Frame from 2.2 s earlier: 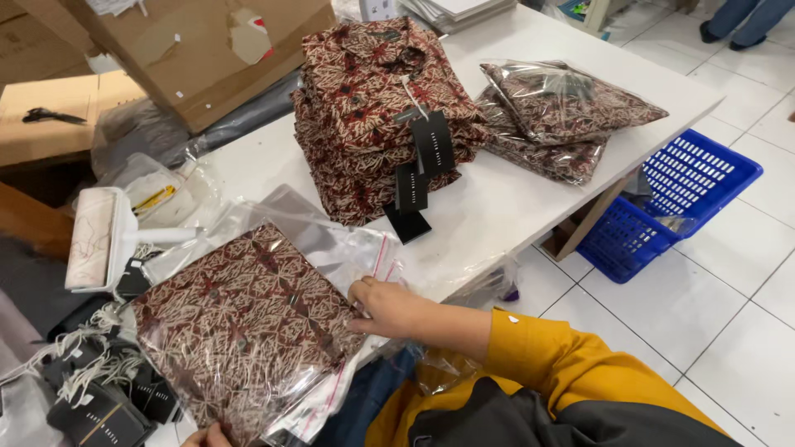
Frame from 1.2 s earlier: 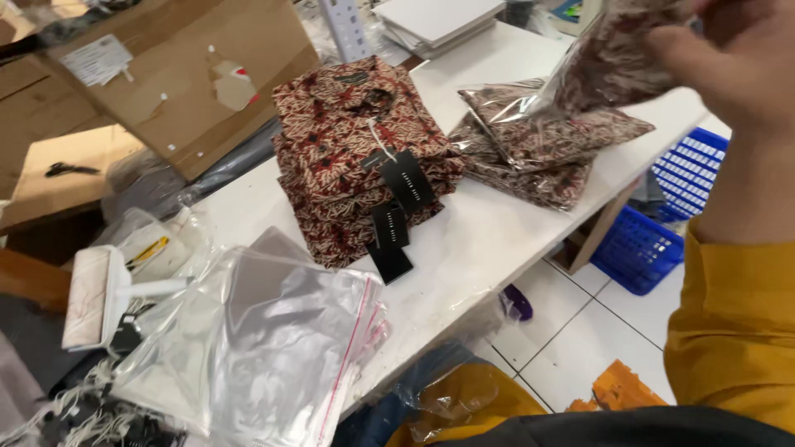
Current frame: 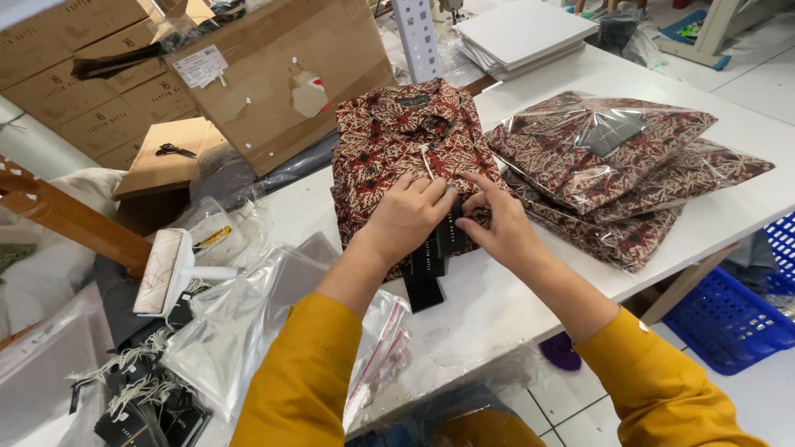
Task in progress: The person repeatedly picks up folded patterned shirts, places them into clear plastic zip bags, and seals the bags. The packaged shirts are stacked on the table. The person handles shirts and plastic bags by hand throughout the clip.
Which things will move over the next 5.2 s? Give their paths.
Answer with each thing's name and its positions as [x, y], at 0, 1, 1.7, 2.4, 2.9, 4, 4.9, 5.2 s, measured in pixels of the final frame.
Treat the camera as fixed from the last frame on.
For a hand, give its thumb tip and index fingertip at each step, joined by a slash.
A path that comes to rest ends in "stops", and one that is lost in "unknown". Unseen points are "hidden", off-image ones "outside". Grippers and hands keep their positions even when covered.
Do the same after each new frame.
folded red patterned shirt: [412, 143] [409, 150] [402, 294] [341, 325] [333, 339] [321, 345] [341, 344] [337, 353]
left hand: [437, 208]/[450, 183] [421, 195]/[431, 159] [352, 371]/[360, 322] [308, 386]/[288, 366] [288, 404]/[260, 383] [345, 426]/[343, 417] [268, 411]/[268, 391] [297, 415]/[277, 384]
right hand: [461, 219]/[471, 172] [453, 241]/[439, 235] [411, 233]/[371, 236] [400, 326]/[405, 292] [395, 343]/[387, 313] [387, 373]/[372, 362] [396, 346]/[377, 339] [380, 371]/[373, 354]

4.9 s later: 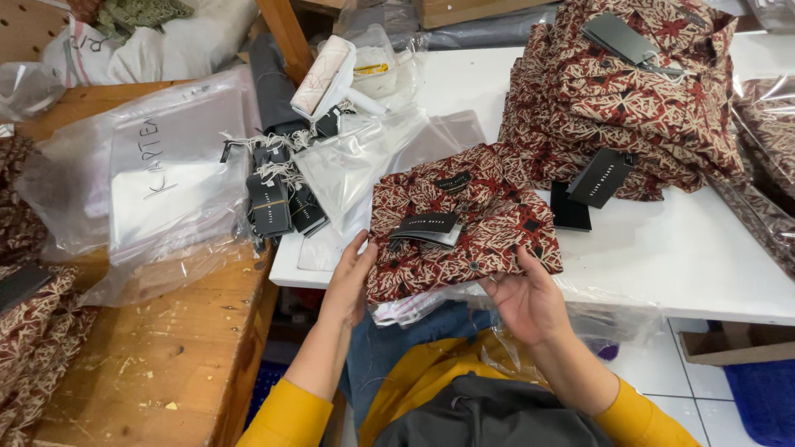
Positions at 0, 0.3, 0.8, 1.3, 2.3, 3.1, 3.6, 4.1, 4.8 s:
folded red patterned shirt: [460, 223] [453, 230] [425, 209] [355, 278] [498, 322] [487, 362] [465, 315] [403, 239] [394, 247]
clear plastic bag: hidden hidden [473, 191] [446, 206] [403, 206] [400, 231] [401, 218] [409, 199] [396, 193]
left hand: [374, 246]/[370, 232] [402, 262]/[391, 228] [414, 249]/[412, 247] [312, 364]/[320, 332] [410, 341]/[409, 331] [355, 401]/[378, 383] [363, 368]/[382, 344] [371, 296]/[366, 289] [369, 275]/[364, 255]
right hand: [524, 249]/[504, 235] [489, 265]/[485, 247] [425, 310]/[413, 266] [467, 237]/[466, 234] [425, 207]/[402, 185] [470, 161]/[459, 142] [448, 183]/[441, 164] [424, 239]/[395, 207] [464, 249]/[454, 231]

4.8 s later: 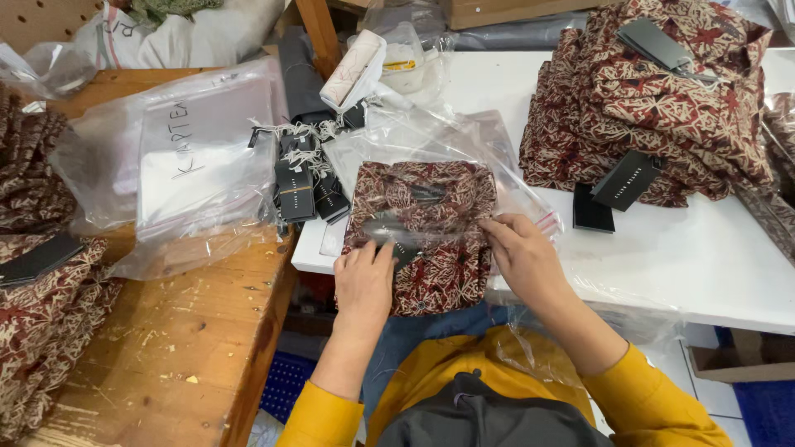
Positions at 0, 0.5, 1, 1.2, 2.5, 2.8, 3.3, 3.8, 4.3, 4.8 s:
folded red patterned shirt: [420, 236] [426, 230] [440, 215] [438, 215] [436, 220] [432, 201] [445, 174] stops
clear plastic bag: [429, 180] [428, 176] [433, 145] [435, 135] [435, 219] [432, 199] [445, 175] stops
left hand: [396, 261]/[392, 241] [369, 242]/[343, 207] [330, 158]/[330, 148] [321, 141]/[317, 118] [429, 316]/[427, 305] [478, 331]/[481, 307] [439, 274]/[440, 265] [439, 269]/[434, 264] [435, 288]/[442, 280] [422, 268]/[433, 253]
right hand: [493, 239]/[484, 221] [486, 263]/[505, 217] [540, 134]/[539, 119] [562, 125]/[559, 110] [488, 179]/[507, 160] [465, 118]/[468, 100] [442, 241]/[426, 204] stops

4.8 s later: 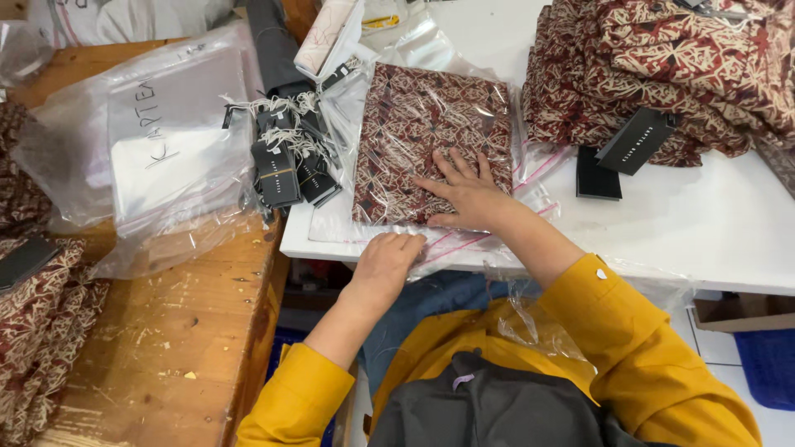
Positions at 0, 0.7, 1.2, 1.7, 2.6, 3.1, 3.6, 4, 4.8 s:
folded red patterned shirt: [432, 147] [434, 153] [440, 150] [436, 170] [437, 186] [563, 189] outside outside outside
clear plastic bag: [432, 151] [433, 157] [439, 153] [435, 172] [438, 185] [573, 188] outside outside outside
folded red patterned shirt: [689, 25] [689, 25] [689, 25] [689, 25] [689, 25] [689, 25] [689, 25] [689, 25] [766, 43]
left hand: [411, 257]/[422, 240] [330, 256]/[350, 235] [373, 257]/[369, 242] [340, 234]/[340, 230] [368, 241]/[362, 237] [368, 243]/[358, 232] [435, 196]/[427, 171] [681, 92]/[744, 51] [661, 132]/[733, 97]
right hand: [431, 225]/[414, 178] [475, 244]/[477, 221] [515, 215]/[513, 211] [516, 235]/[517, 234] [513, 233]/[534, 219] [684, 163]/[674, 142] outside outside outside

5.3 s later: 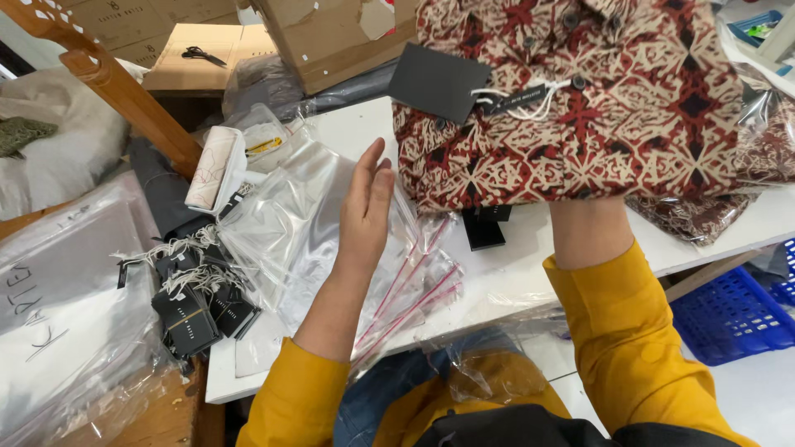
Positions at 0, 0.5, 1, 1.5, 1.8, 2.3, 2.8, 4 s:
folded red patterned shirt: [571, 93] [440, 173] [395, 271] [394, 271] [382, 271] [385, 276] [341, 270] [454, 361]
clear plastic bag: hidden hidden hidden hidden hidden hidden [372, 236] [328, 281]
left hand: [387, 170]/[381, 139] [324, 272]/[316, 247] [322, 309]/[307, 303] [337, 313]/[318, 295] [301, 314]/[287, 300] [306, 311]/[309, 300] [356, 313]/[338, 294] outside/[393, 433]
right hand: [627, 60]/[560, 43] [495, 172]/[455, 178] [478, 281]/[467, 257] [466, 308]/[466, 260] [456, 320]/[455, 264] [464, 309]/[452, 282] [387, 380]/[355, 351] [338, 266]/[329, 258]

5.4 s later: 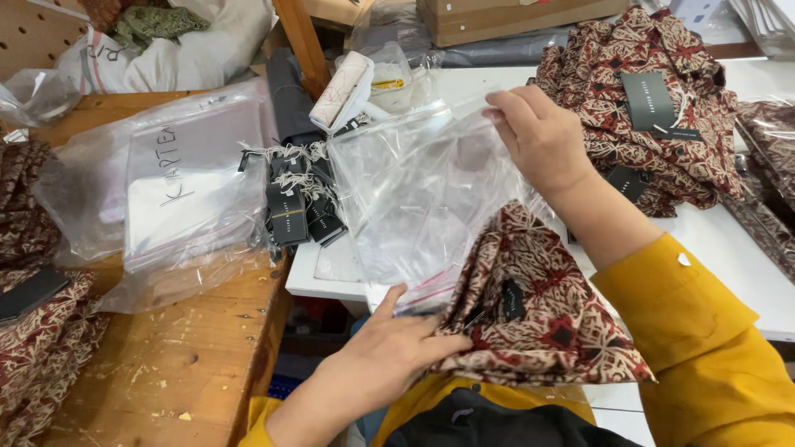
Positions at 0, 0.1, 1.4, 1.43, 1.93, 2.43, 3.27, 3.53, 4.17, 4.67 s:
folded red patterned shirt: [534, 310] [512, 300] [430, 249] [429, 248] [423, 246] [424, 183] [464, 186] [451, 236] [447, 222] [435, 205]
clear plastic bag: [429, 205] [431, 206] [421, 196] [420, 195] [414, 197] [437, 216] [474, 186] [451, 235] [446, 219] [435, 203]
empty clear plastic bag: hidden hidden hidden hidden hidden hidden [526, 225] [520, 163] [319, 112] [232, 139]
left hand: [422, 352]/[460, 336] [405, 358]/[445, 333] [389, 285]/[374, 265] [378, 286]/[361, 265] [354, 277]/[352, 272] [303, 159]/[313, 153] [427, 252]/[423, 223] [448, 275]/[443, 249] [274, 179]/[261, 176] [405, 286]/[401, 267]
right hand: [491, 117]/[492, 105] [494, 148]/[493, 134] [501, 251]/[498, 228] [504, 253]/[503, 230] [497, 257]/[495, 234] [522, 151]/[520, 119] [396, 10]/outside [354, 107]/[357, 67] [424, 248]/[420, 205] [438, 293]/[411, 251]

